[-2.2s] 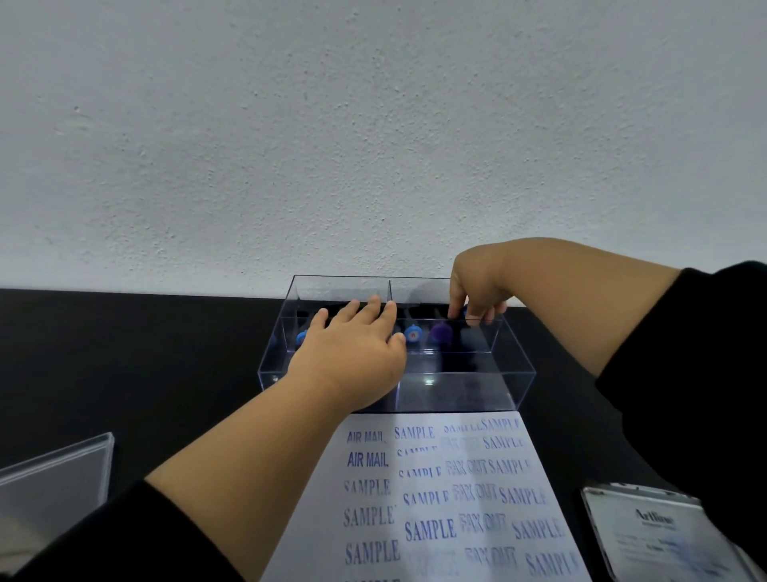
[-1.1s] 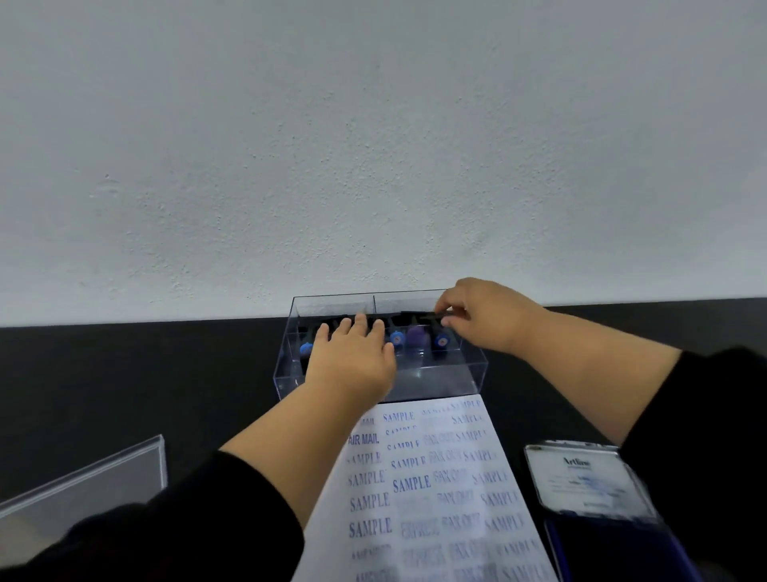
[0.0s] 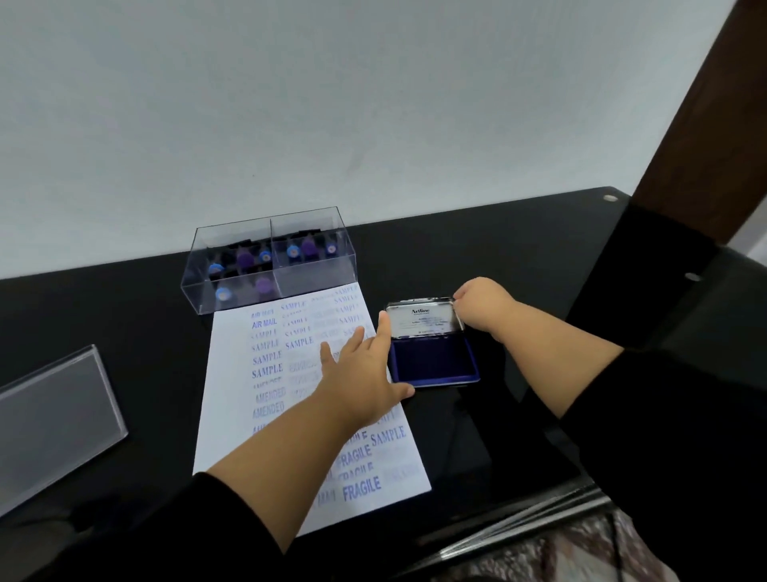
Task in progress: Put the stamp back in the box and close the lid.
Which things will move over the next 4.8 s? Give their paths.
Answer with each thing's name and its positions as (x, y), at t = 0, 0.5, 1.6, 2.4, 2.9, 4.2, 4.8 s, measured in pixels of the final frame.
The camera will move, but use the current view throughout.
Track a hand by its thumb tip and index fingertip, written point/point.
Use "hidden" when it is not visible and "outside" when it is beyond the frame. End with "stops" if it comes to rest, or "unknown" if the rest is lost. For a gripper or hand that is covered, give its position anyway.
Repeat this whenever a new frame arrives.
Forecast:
blue-handled rubber stamp: (330, 246) (330, 246) (330, 246) (330, 246) (330, 246) (355, 302) (362, 338)
Artline ink pad: (431, 343) (462, 318) (463, 333) (451, 346) stops
clear plastic stamp box: (271, 260) (271, 260) (271, 260) (271, 260) (271, 257) (275, 331) (283, 373)
left hand: (414, 378)/(383, 305) (444, 350)/(409, 275) (446, 348)/(418, 274) (342, 275)/(352, 279) (207, 280)/(180, 255) (124, 364)/(156, 363) (154, 414)/(173, 408)
right hand: (461, 306)/(457, 303) (492, 255)/(492, 268) (497, 338)/(500, 319) (389, 252)/(389, 249) (337, 247)/(350, 259) (400, 314)/(400, 331) (410, 352)/(400, 372)

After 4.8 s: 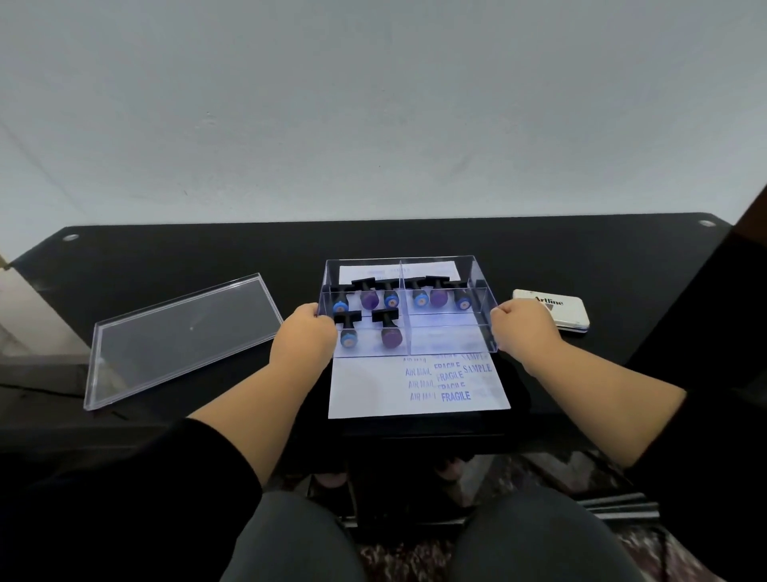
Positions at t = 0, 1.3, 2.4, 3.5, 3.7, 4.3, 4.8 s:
Artline ink pad: (555, 311) (544, 304) (460, 299) (444, 318) (446, 325) (446, 329) (445, 331)
left hand: (318, 315)/(329, 314) (487, 300)/(482, 271) (398, 299)/(399, 274) (397, 298)/(399, 273) (398, 298)/(399, 273) (399, 301)/(398, 275) (272, 294)/(269, 262)
right hand: (503, 310)/(491, 326) (563, 330)/(531, 281) (490, 320)/(436, 272) (462, 297)/(458, 293) (470, 307)/(467, 304) (455, 299)/(464, 299) (313, 261)/(313, 253)

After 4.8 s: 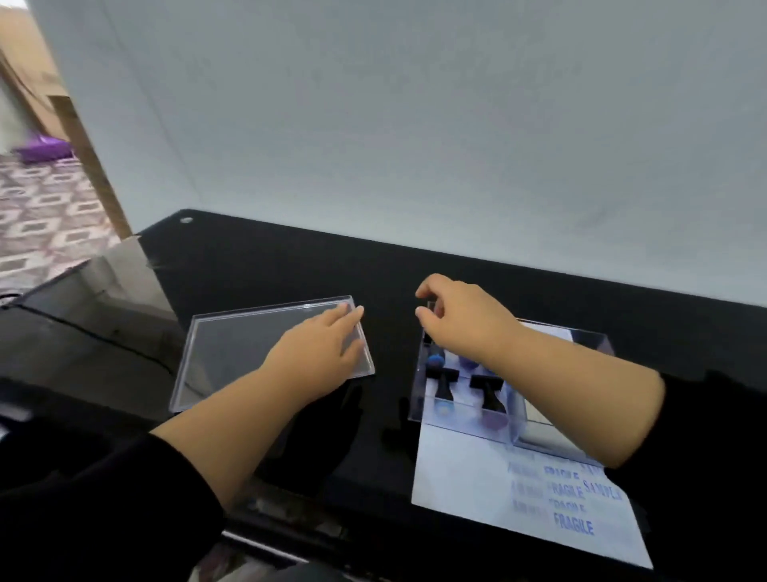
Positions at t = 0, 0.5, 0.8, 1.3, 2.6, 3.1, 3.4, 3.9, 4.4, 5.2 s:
clear plastic lid: (266, 349) (270, 347) (271, 349) (272, 349) (442, 350) (511, 360) (512, 361) (511, 360) (510, 359) (506, 346)
left hand: (365, 332)/(366, 294) (212, 356)/(190, 319) (219, 358)/(189, 324) (223, 354)/(184, 321) (396, 342)/(356, 291) (458, 351)/(417, 302) (465, 351)/(424, 302) (463, 351)/(427, 303) (464, 350)/(427, 304) (457, 333)/(425, 292)
right hand: (418, 306)/(417, 296) (331, 340)/(339, 300) (335, 342)/(344, 304) (335, 343)/(344, 308) (518, 356)/(535, 322) (580, 375)/(589, 349) (581, 374)/(592, 348) (577, 377)/(594, 351) (578, 372)/(595, 342) (571, 358)/(585, 336)

